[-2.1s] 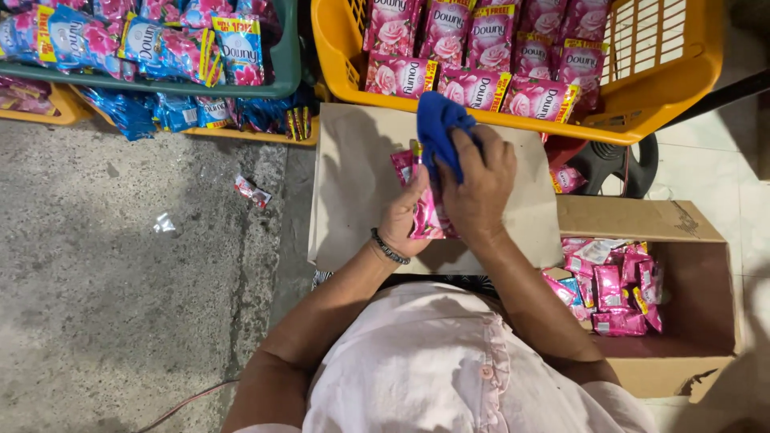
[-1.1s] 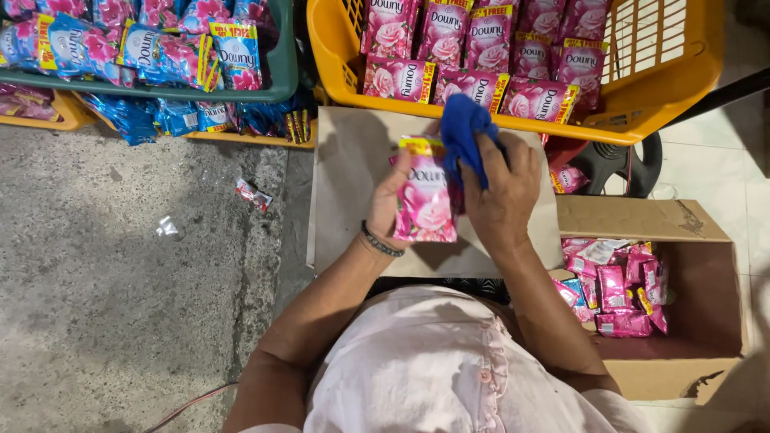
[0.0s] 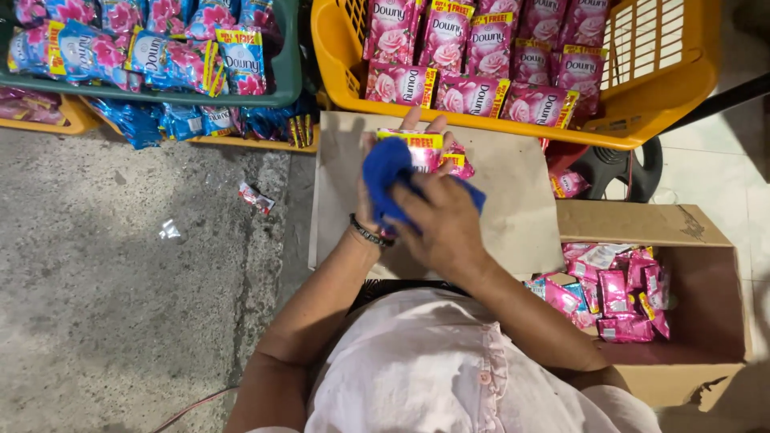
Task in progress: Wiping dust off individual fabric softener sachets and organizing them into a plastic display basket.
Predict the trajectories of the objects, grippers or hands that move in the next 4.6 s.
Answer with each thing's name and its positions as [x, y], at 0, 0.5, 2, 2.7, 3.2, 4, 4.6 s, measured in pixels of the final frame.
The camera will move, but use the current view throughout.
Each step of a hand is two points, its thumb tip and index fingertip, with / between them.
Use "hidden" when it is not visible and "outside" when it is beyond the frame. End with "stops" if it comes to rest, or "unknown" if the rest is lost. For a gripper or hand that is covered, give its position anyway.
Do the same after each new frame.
blue cloth: [397, 178] [423, 136] [453, 243] stops
bunch of pink Downy sachets: [414, 160] [420, 208] [441, 182] [478, 162] [562, 18] [487, 27] [495, 20]
left hand: [362, 132]/[416, 109] [385, 161]/[427, 149] [404, 155]/[426, 151] [458, 199]/[446, 191] [453, 199]/[453, 192] stops
right hand: [387, 218]/[390, 186] [422, 165]/[425, 133] [464, 196]/[456, 179] [482, 172]/[476, 172] [566, 41]/[564, 33] [493, 47]/[507, 26] [498, 36]/[523, 24]

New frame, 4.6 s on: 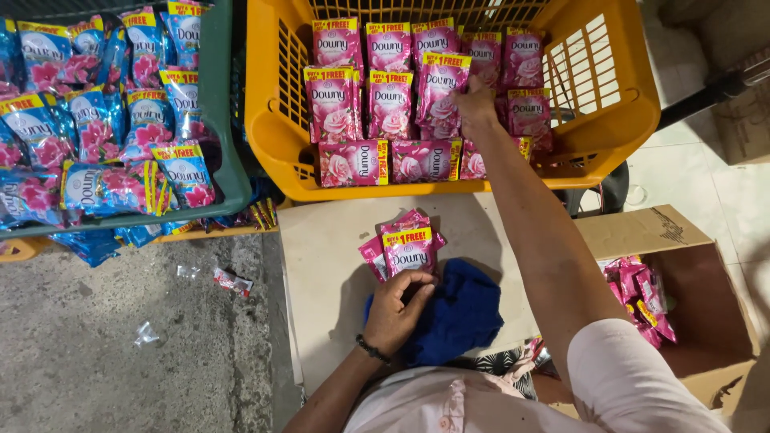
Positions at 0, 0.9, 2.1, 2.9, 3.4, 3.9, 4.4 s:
blue cloth: [455, 313] [455, 313] [455, 313] [455, 313] [455, 313] [455, 313] [436, 287]
bunch of pink Downy sachets: [442, 94] [437, 102] [439, 129] stops
bunch of pink Downy sachets: [405, 249] [405, 249] [414, 262] [414, 310] [384, 249] [398, 262] [359, 264]
left hand: [431, 291]/[432, 280] [434, 296]/[435, 284] [428, 337]/[427, 326] [389, 289]/[406, 277] [380, 272]/[369, 237] [375, 262]/[388, 250] [339, 275]/[358, 245]
right hand: [450, 97]/[473, 79] [456, 98]/[468, 84] [420, 248]/[424, 239] [421, 289]/[420, 279] [490, 257]/[493, 244] [427, 286]/[445, 286] [450, 320]/[438, 299]

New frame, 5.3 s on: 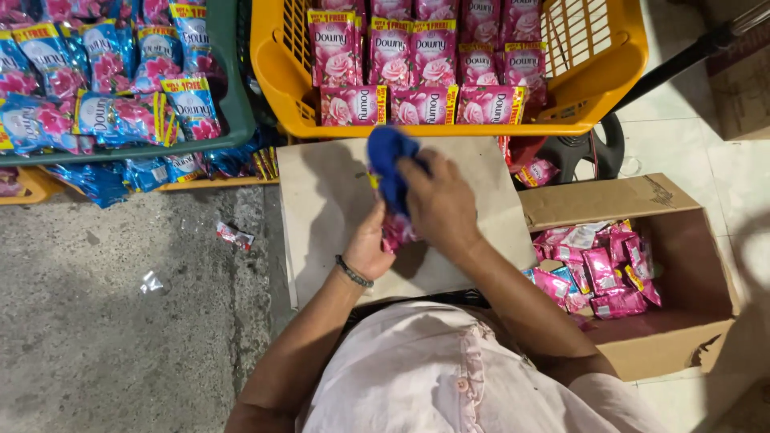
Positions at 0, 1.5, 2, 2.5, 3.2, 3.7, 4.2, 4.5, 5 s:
blue cloth: [392, 162] [426, 155] [442, 214] [414, 158] [401, 154] [415, 254] [443, 263] stops
bunch of pink Downy sachets: [395, 219] [397, 188] [363, 184] [399, 213] [377, 199] [358, 174] [417, 198] [425, 182] [454, 173]
left hand: [385, 201]/[395, 205] [386, 181]/[394, 168] [354, 168]/[364, 151] [387, 183]/[413, 179] [348, 173]/[386, 165] [347, 164]/[362, 144] [417, 194]/[416, 177] [407, 180]/[414, 165] [421, 171]/[438, 159]
right hand: [411, 187]/[398, 163] [439, 162]/[447, 130] [446, 228]/[439, 202] [426, 183]/[416, 156] [420, 185]/[408, 161] [420, 244]/[407, 212] [438, 176]/[440, 144] [439, 190]/[437, 168] [453, 176]/[460, 152]

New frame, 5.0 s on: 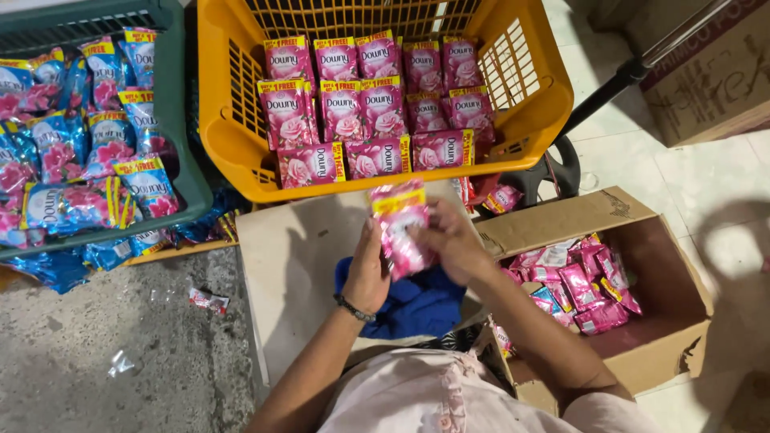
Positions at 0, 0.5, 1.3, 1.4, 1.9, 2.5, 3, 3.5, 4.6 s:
bunch of pink Downy sachets: [403, 226] [442, 90] [425, 103] [424, 101] [435, 49] [424, 55] [434, 62] hidden hidden
left hand: [373, 224]/[391, 207] [420, 254]/[424, 242] [416, 254]/[418, 240] [416, 255]/[419, 241] [419, 251]/[423, 239] [421, 246]/[422, 237] [448, 285]/[451, 250] [454, 297]/[456, 265] [450, 295]/[451, 267]
right hand: [406, 224]/[411, 197] [447, 93]/[455, 75] [437, 114]/[440, 99] [436, 115]/[444, 95] [439, 63]/[444, 43] [413, 77]/[432, 45] [484, 119]/[496, 91] [579, 299]/[577, 293] [506, 294]/[519, 279]

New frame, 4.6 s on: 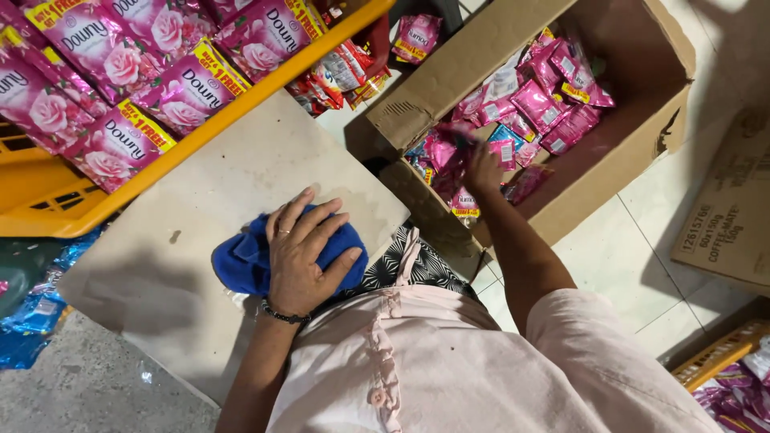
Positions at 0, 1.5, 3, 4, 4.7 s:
left hand: [364, 248]/[352, 216] [370, 257]/[344, 210] [245, 196]/[285, 157] [250, 198]/[282, 166] [241, 193]/[279, 154]
right hand: [475, 162]/[485, 139] [474, 162]/[485, 153] [458, 181]/[453, 187] [444, 183]/[442, 189] [446, 146]/[461, 130]

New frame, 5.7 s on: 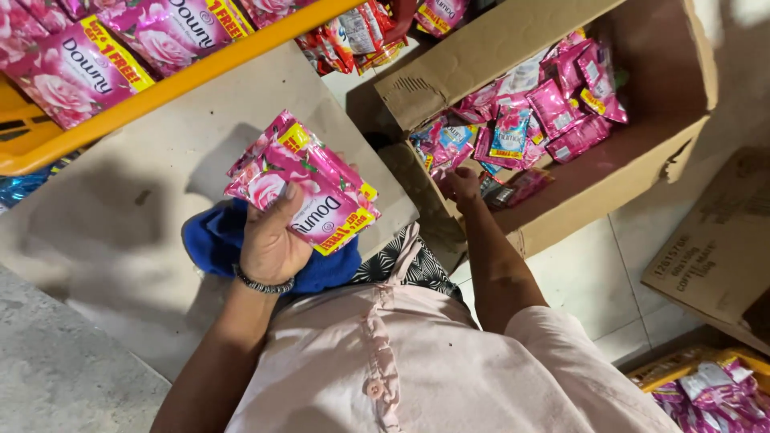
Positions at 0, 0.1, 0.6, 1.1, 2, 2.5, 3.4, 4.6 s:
bunch of pink Downy sachets: [306, 204] [306, 204] [310, 200] [310, 203] [307, 196] [245, 243] [196, 270] [254, 263]
pink Downy sachets: [315, 154] [317, 154] [320, 151] [319, 156] [318, 152] [226, 197] hidden hidden
crumpled pink Downy sachets: hidden hidden hidden hidden [483, 195] [488, 106] [268, 269] [304, 269]
left hand: [295, 196]/[285, 158] [295, 197]/[284, 160] [297, 196]/[286, 162] [295, 200]/[284, 167] [298, 187]/[291, 161] [211, 236]/[224, 212] [147, 257]/[180, 237] [203, 242]/[233, 225]
right hand: [447, 168]/[450, 171] [442, 163]/[448, 171] [432, 166]/[443, 160] [433, 160]/[440, 155] [492, 191]/[494, 195] [529, 121]/[517, 114] [256, 240]/[257, 243] [347, 280]/[295, 229]

